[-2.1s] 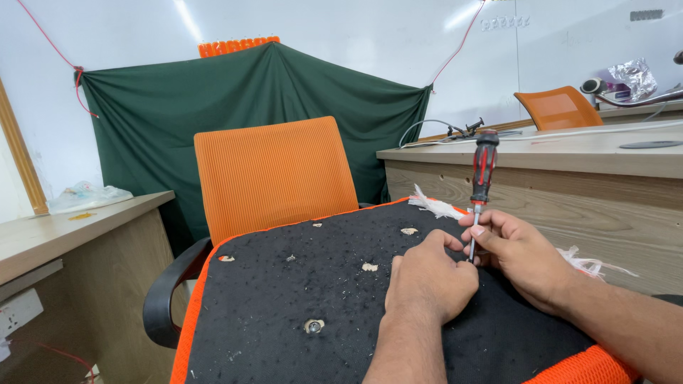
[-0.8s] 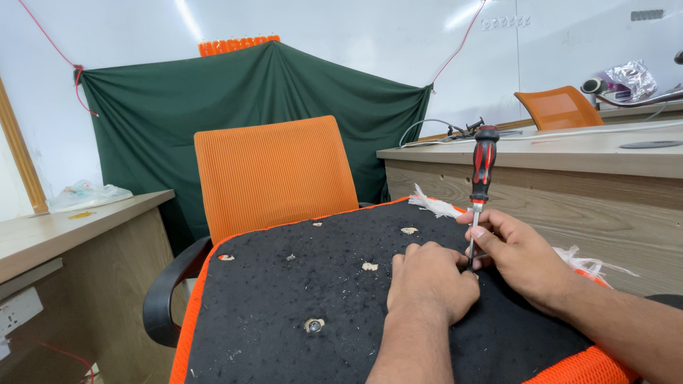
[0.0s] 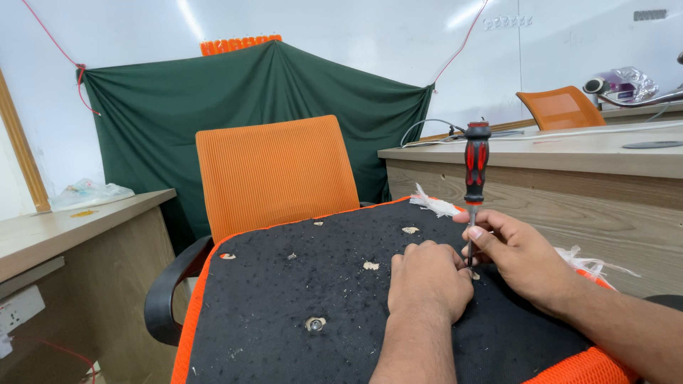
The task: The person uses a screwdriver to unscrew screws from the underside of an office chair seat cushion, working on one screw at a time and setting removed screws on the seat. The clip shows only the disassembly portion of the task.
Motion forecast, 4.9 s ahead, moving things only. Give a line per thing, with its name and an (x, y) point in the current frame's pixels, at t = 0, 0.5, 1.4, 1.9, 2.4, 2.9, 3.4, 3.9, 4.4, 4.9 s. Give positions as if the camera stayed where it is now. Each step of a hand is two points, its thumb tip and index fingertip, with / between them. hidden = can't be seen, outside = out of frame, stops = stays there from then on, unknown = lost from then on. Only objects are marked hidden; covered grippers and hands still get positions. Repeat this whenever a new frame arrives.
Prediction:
red and black screwdriver: (474, 194) (468, 195) (495, 195) (499, 193) (486, 197) (482, 198) (490, 196) (486, 196) (417, 269) (384, 280)
left hand: (469, 274)/(459, 273) (466, 274)/(458, 270) (460, 276)/(463, 269) (460, 264)/(469, 263) (461, 263)/(470, 263) (468, 268)/(477, 272) (464, 260)/(466, 270) (462, 259)/(471, 266) (438, 252)/(419, 241) (379, 262)/(362, 260)
right hand: (473, 232)/(454, 225) (459, 235)/(449, 231) (482, 225)/(463, 220) (485, 227)/(471, 224) (476, 233)/(463, 230) (476, 237)/(462, 232) (480, 231)/(467, 229) (479, 235)/(466, 232) (454, 273)/(442, 263) (453, 263)/(452, 254)

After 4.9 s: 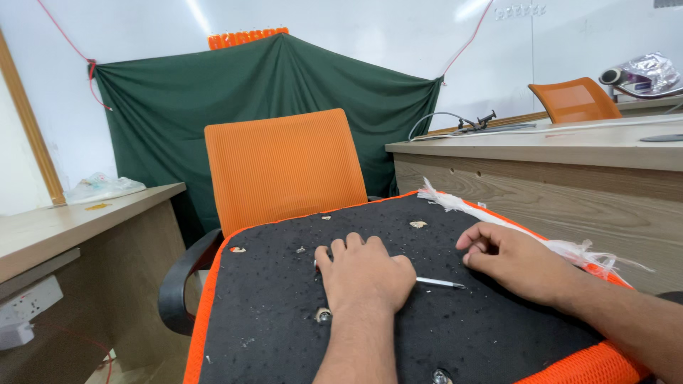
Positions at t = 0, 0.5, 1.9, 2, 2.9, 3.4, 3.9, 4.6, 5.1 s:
right hand: (464, 260)/(463, 251) (461, 259)/(462, 247) (471, 251)/(467, 247) (475, 253)/(464, 245) (461, 262)/(472, 251) (470, 261)/(464, 246) (467, 258)/(468, 249) (471, 263)/(470, 247) (472, 257)/(471, 247)

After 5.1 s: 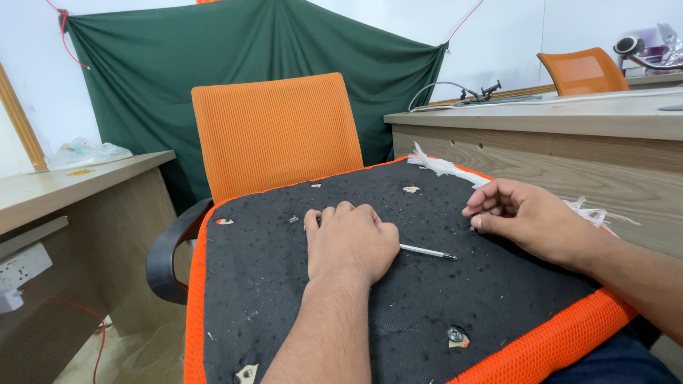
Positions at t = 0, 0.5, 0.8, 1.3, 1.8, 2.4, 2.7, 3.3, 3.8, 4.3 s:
black screw: (474, 222) (474, 221) (474, 221) (474, 220) (474, 220) (473, 221) (474, 220) (474, 219) (474, 219) (453, 229)
right hand: (472, 221)/(471, 211) (468, 223)/(471, 211) (469, 220)/(470, 211) (477, 222)/(466, 210) (471, 220)/(473, 210) (473, 223)/(469, 214) (470, 223)/(472, 210) (470, 223)/(473, 213) (476, 218)/(474, 212) (446, 215)/(451, 214)

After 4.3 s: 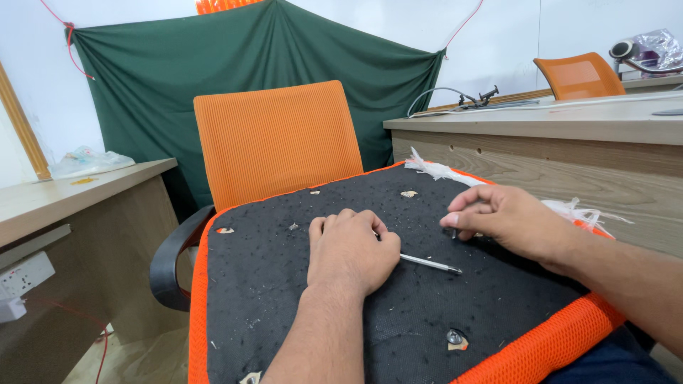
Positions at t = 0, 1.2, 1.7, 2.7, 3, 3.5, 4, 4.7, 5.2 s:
red and black screwdriver: (386, 253) (354, 192) (346, 196) (314, 207) (326, 199) (360, 183) (360, 196) (392, 183) (419, 183)
black screw: (454, 233) hidden hidden hidden hidden hidden hidden (416, 314) (416, 314)
left hand: (385, 237)/(379, 239) (327, 296)/(322, 295) (339, 295)/(325, 298) (340, 294)/(323, 302) (340, 298)/(322, 298) (335, 297)/(324, 290) (327, 250)/(313, 266) (418, 245)/(395, 237) (428, 262)/(417, 234)
right hand: (447, 219)/(452, 218) (358, 209)/(349, 209) (340, 216)/(333, 206) (319, 259)/(312, 256) (328, 246)/(316, 243) (367, 224)/(354, 219) (374, 226)/(363, 224) (415, 197)/(401, 202) (441, 196)/(429, 201)

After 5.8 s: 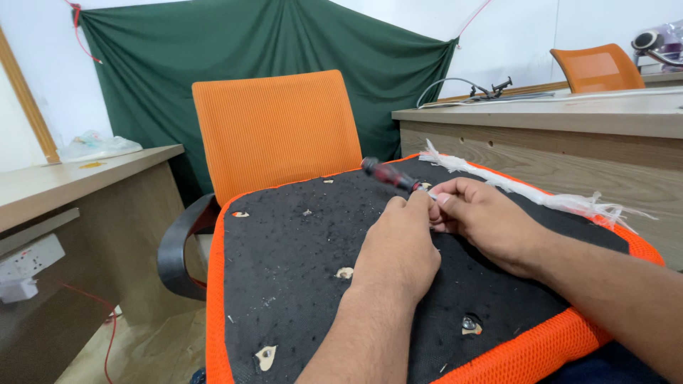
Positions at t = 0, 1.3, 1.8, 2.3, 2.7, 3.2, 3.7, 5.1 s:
red and black screwdriver: (412, 186) (386, 227) stops
left hand: (420, 244)/(424, 217) (425, 248)/(420, 252) stops
right hand: (439, 196)/(427, 201) (477, 216)/(479, 209) (484, 212)/(489, 212) (482, 217)/(490, 215) (480, 220)/(493, 214) (480, 215)/(500, 217) (481, 211)/(488, 211) (481, 207)/(475, 209)

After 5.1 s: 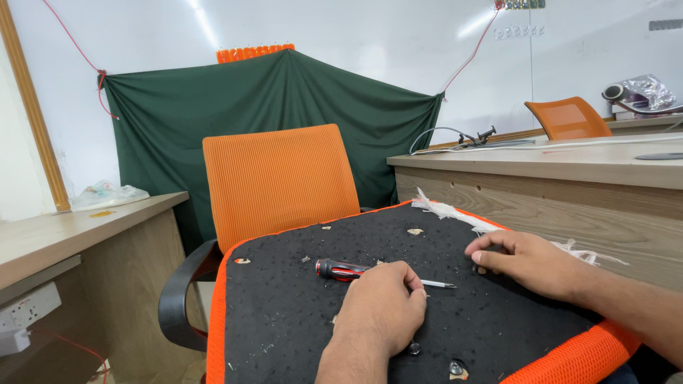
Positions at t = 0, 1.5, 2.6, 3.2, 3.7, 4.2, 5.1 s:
red and black screwdriver: (380, 276) (380, 276) (380, 276) (381, 276) (388, 273) (498, 189) (491, 197)
left hand: (415, 296)/(414, 301) (416, 294)/(412, 299) (425, 300)/(419, 305) (371, 284)/(356, 263) (384, 283)/(376, 268) (453, 314)/(434, 309) (417, 293)/(414, 302)
right hand: (470, 256)/(466, 257) (473, 256)/(470, 262) (469, 266)/(480, 271) (469, 257)/(483, 266) (418, 291)/(399, 267) (488, 205)/(481, 203) (485, 214)/(476, 211)

